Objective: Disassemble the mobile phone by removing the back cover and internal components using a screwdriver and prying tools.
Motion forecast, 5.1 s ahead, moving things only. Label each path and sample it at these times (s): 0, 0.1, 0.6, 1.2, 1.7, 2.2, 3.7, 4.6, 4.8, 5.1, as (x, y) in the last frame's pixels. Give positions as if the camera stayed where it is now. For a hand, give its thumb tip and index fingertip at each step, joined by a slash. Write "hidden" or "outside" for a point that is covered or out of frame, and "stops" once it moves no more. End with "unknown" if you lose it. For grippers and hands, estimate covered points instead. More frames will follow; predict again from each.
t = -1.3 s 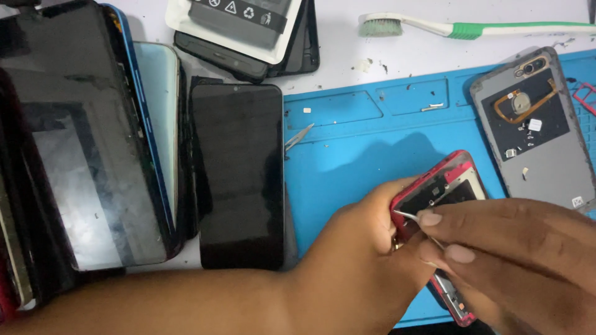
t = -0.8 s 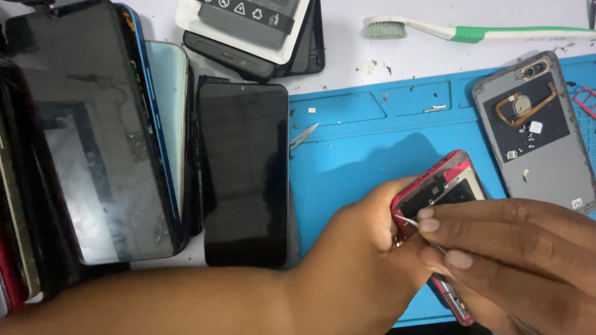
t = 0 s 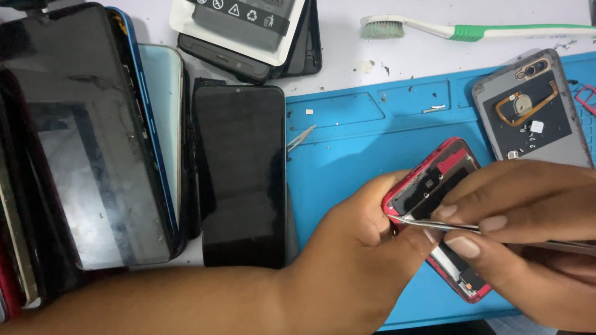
opened red phone frame: (456, 219) (455, 219) (460, 217) (461, 217) (461, 218) (464, 217) (464, 221) (465, 225) stops
thin metal prying tool: (494, 233) (492, 232) (499, 233) (500, 236) (500, 233) (505, 230) (498, 240) (501, 250) (506, 250) (514, 243)
left hand: (444, 219)/(455, 187) (442, 219)/(452, 183) (438, 217)/(444, 182) (446, 218)/(452, 188) (439, 218)/(449, 190) (445, 217)/(451, 200) (452, 221)/(456, 194) (461, 227)/(461, 190) (459, 226)/(460, 200) (448, 228)/(453, 195)
right hand: (461, 242)/(486, 234) (458, 241)/(479, 234) (456, 231)/(479, 221) (454, 233)/(478, 225) (455, 230)/(479, 222) (467, 230)/(497, 228) (455, 232)/(473, 224) (449, 242)/(469, 235) (452, 237)/(470, 228) (460, 225)/(486, 227)

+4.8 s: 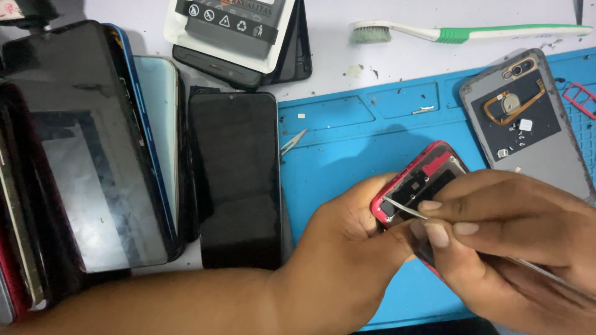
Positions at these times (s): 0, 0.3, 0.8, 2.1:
thin metal prying tool: (489, 245) (497, 239) (492, 243) (505, 214)
left hand: (441, 223)/(445, 198) (433, 225)/(440, 193) (446, 232)/(430, 200) (424, 224)/(429, 184)
right hand: (439, 234)/(453, 224) (447, 222)/(468, 223) (447, 242)/(469, 238) (462, 200)/(486, 204)

